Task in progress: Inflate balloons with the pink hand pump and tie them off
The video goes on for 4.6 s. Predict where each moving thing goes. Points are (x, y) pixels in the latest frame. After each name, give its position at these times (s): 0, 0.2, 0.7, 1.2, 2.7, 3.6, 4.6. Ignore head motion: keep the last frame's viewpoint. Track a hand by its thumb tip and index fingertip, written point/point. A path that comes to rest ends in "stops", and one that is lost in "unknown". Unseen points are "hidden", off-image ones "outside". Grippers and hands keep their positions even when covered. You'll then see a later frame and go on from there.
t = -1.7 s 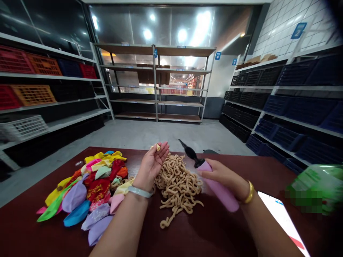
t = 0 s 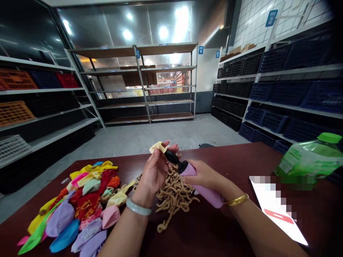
pale yellow balloon: (157, 147) (158, 148) (145, 151) (107, 150) (131, 147) (126, 148) (113, 143)
pink hand pump: (197, 180) (197, 181) (180, 171) (178, 169) (180, 171) stops
left hand: (160, 149)/(168, 144) (164, 150)/(169, 150) (156, 148)/(156, 150) (123, 147)/(124, 150) (157, 152)/(158, 157) (156, 152)/(156, 156) (142, 148)/(142, 154)
right hand: (182, 180)/(181, 170) (182, 181)/(177, 168) (178, 181)/(176, 160) (185, 178)/(180, 161) (178, 178)/(184, 171) (179, 176)/(186, 169) (181, 178)/(188, 170)

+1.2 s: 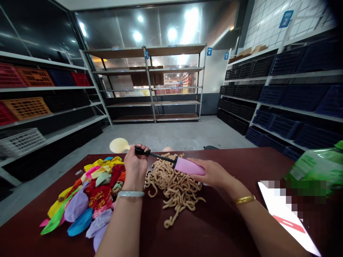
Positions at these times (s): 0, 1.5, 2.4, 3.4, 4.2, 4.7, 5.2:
pale yellow balloon: (119, 146) (143, 144) (139, 144) (126, 139) (126, 138) (128, 146) (120, 138)
left hand: (134, 144)/(135, 146) (167, 150)/(167, 154) (166, 150)/(166, 154) (153, 145)/(153, 151) (155, 146)/(154, 151) (155, 147)/(155, 152) (150, 146)/(150, 151)
right hand: (192, 177)/(188, 160) (185, 176)/(191, 170) (186, 175)/(193, 168) (188, 176)/(194, 169) (187, 176)/(193, 169) (193, 177)/(197, 171) (189, 177)/(194, 169)

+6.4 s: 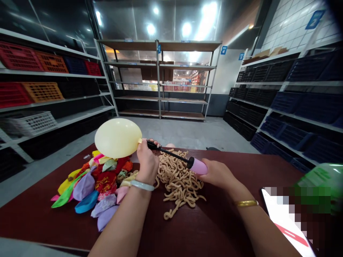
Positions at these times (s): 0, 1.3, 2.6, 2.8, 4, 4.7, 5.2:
pale yellow balloon: (118, 138) (143, 135) (135, 128) (117, 130) (149, 132) (129, 128) (160, 116)
pink hand pump: (198, 166) (199, 167) (194, 167) (197, 166) (197, 168) (217, 163) (219, 166)
left hand: (147, 137)/(146, 141) (170, 145)/(170, 150) (165, 142)/(166, 147) (151, 137)/(150, 142) (176, 149)/(178, 150) (157, 140)/(159, 142) (160, 144)/(158, 149)
right hand: (198, 175)/(203, 169) (197, 175)/(202, 169) (193, 175)/(197, 167) (197, 176)/(200, 169) (193, 173)/(188, 158) (213, 166)/(212, 156) (212, 169)/(212, 156)

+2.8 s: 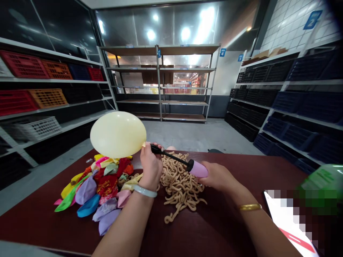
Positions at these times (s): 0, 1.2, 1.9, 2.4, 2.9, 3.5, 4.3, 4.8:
pale yellow balloon: (118, 134) (149, 136) (129, 132) (160, 120) (155, 122) (173, 132) (174, 126) (165, 129)
pink hand pump: (198, 169) (199, 171) (218, 165) (220, 168) (232, 179) stops
tan curly balloon tie: hidden hidden hidden hidden hidden (213, 150) (186, 149) (170, 150)
left hand: (151, 140)/(151, 145) (176, 152)/(178, 153) (157, 143)/(159, 145) (160, 147)/(158, 152) (169, 147)/(167, 151) (182, 151)/(180, 153) (178, 150)/(176, 154) unknown
right hand: (198, 179)/(201, 172) (193, 176)/(189, 161) (214, 169)/(213, 158) (213, 172)/(213, 158) (201, 176)/(201, 176) (212, 152)/(212, 153) (188, 147)/(185, 148) (170, 144)/(170, 151)

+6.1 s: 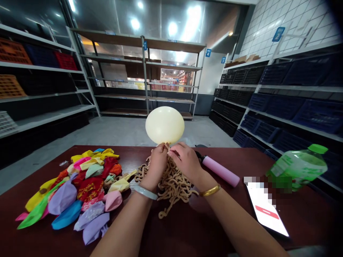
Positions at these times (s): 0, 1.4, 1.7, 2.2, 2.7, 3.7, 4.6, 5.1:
pale yellow balloon: (165, 126) (177, 125) (174, 129) (176, 124) (177, 120) (173, 122) (175, 124) (174, 125)
tan curly balloon tie: (168, 149) (178, 152) (176, 152) (180, 152) (179, 152) (179, 152) (181, 153) (193, 154)
right hand: (170, 152)/(170, 154) (181, 151)/(179, 151) (180, 151)/(176, 151) (183, 149)/(183, 151) (183, 149)/(181, 152) (183, 149)/(180, 150) (184, 146)/(184, 148) (192, 142)/(192, 144)

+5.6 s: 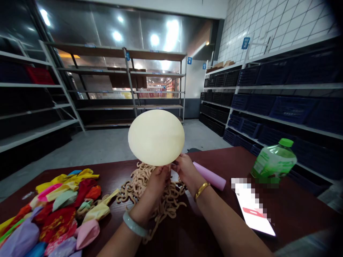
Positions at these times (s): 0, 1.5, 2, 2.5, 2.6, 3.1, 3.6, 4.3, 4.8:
pale yellow balloon: (156, 138) (134, 149) hidden hidden hidden hidden hidden hidden hidden
pink hand pump: (207, 175) (207, 175) (207, 175) (207, 175) (207, 175) (207, 175) (207, 175) (200, 172) (184, 162)
pale yellow balloon: (98, 211) (98, 211) (96, 214) (121, 169) (129, 155) (155, 153) (170, 155) (138, 157) (136, 168)
left hand: (171, 162)/(166, 173) (144, 157)/(149, 155) (135, 158)/(142, 154) (137, 160)/(134, 160) (136, 160)/(137, 161) (149, 155)/(149, 154) (161, 157)/(170, 168) (141, 154)/(143, 148) (132, 152)/(134, 151)

